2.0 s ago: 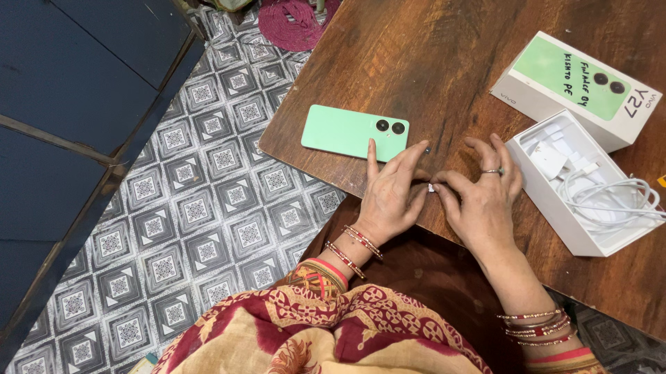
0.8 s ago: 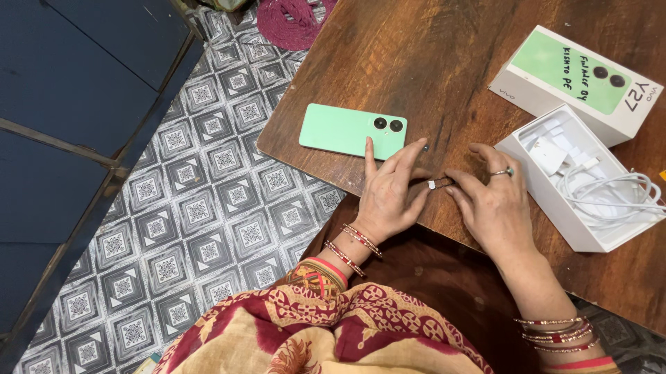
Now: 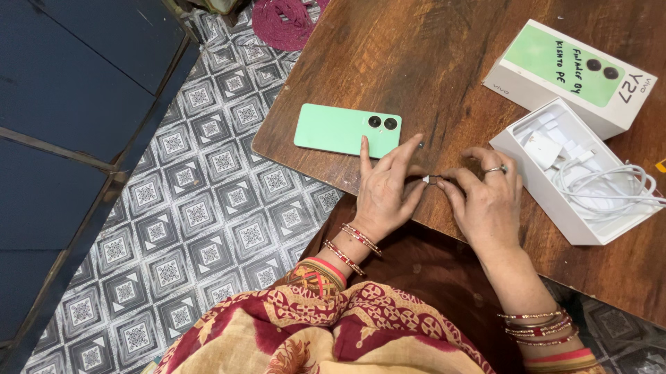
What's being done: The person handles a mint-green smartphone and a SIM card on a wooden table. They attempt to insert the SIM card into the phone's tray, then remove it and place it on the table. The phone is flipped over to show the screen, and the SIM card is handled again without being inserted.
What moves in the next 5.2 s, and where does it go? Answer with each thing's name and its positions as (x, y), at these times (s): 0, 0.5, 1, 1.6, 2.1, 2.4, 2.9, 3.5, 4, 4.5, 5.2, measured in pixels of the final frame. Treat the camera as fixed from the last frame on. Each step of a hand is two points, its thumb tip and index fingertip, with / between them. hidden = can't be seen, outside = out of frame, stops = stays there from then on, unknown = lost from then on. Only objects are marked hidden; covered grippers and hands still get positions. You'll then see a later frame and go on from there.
mint-green smartphone: (348, 131) (348, 131) (348, 131) (348, 131) (348, 131) (348, 131) (348, 131) (354, 128) (359, 127) (360, 120) (365, 124)
black SIM tray: (434, 180) (433, 180) (435, 179) (434, 178) (433, 177) (431, 176) (431, 175) hidden hidden (445, 172) (445, 172)
left hand: (423, 183)/(417, 135) (419, 177)/(409, 125) (420, 174)/(414, 127) (421, 173)/(425, 127) (419, 169)/(429, 125) (425, 178)/(425, 126) (423, 176)/(423, 125) (378, 161)/(371, 81) (375, 160)/(371, 82) (363, 131)/(374, 81) (373, 129)/(377, 52)
right hand: (441, 187)/(450, 178) (441, 186)/(449, 178) (440, 186)/(449, 177) (440, 185)/(449, 177) (440, 185)/(448, 177) (441, 184)/(448, 176) (441, 183)/(447, 176) (410, 167)/(420, 129) (394, 165)/(400, 110) (398, 153)/(406, 106) (405, 133)/(429, 96)

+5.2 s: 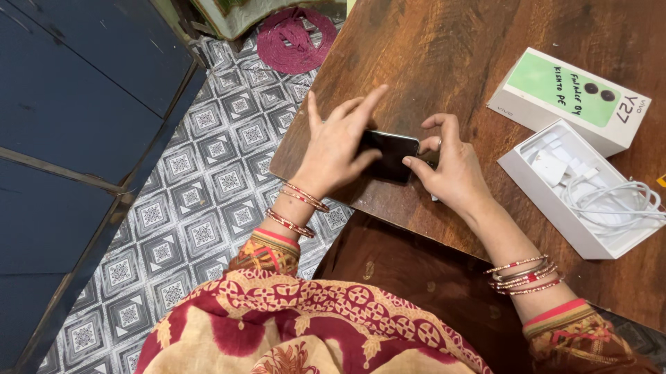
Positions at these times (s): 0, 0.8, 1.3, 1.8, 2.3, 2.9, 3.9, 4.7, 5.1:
left hand: (376, 157)/(379, 86) (372, 193)/(405, 115) (366, 195)/(402, 115) (364, 193)/(401, 115) (410, 194)/(418, 132) (433, 199)/(448, 145) (429, 194)/(460, 144) (428, 198)/(453, 151) (421, 197)/(438, 144)
right hand: (407, 160)/(431, 125) (416, 162)/(431, 132) (432, 164)/(443, 137) (461, 203)/(480, 170) (458, 204)/(476, 173) (457, 203)/(475, 168) (454, 205)/(466, 168) (454, 205)/(463, 180) (452, 205)/(475, 179)

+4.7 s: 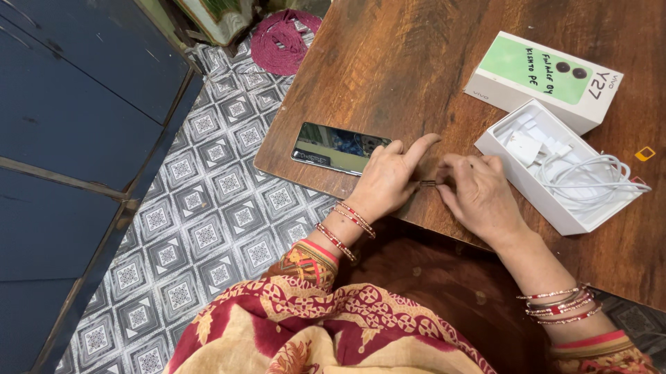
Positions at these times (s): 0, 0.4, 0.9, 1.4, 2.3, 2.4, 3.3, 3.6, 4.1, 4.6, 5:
left hand: (415, 183)/(434, 133) (407, 182)/(419, 128) (420, 188)/(423, 131) (409, 182)/(415, 134) (413, 189)/(414, 135) (413, 189)/(414, 135) (418, 190)/(420, 133) (416, 187)/(414, 132) (413, 187)/(402, 134) (411, 188)/(399, 135) (418, 193)/(412, 141)
right hand: (441, 188)/(446, 161) (438, 187)/(457, 159) (423, 186)/(448, 158) (421, 186)/(443, 158) (426, 185)/(433, 150) (428, 182)/(435, 151) (440, 184)/(450, 154) (440, 184)/(455, 154) stops

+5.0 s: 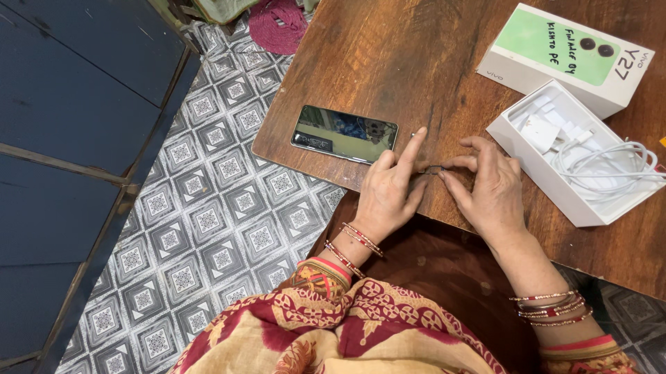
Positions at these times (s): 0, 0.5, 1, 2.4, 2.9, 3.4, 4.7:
left hand: (424, 181)/(419, 127) (426, 180)/(421, 130) (421, 181)/(415, 122) (419, 177)/(428, 124) (416, 173)/(419, 121) (416, 173)/(420, 122) (419, 185)/(407, 137)
right hand: (443, 173)/(467, 142) (444, 173)/(468, 141) (445, 177)/(469, 140) (445, 174)/(475, 152) (444, 176)/(477, 153) (446, 175)/(475, 153) (429, 172)/(438, 127)

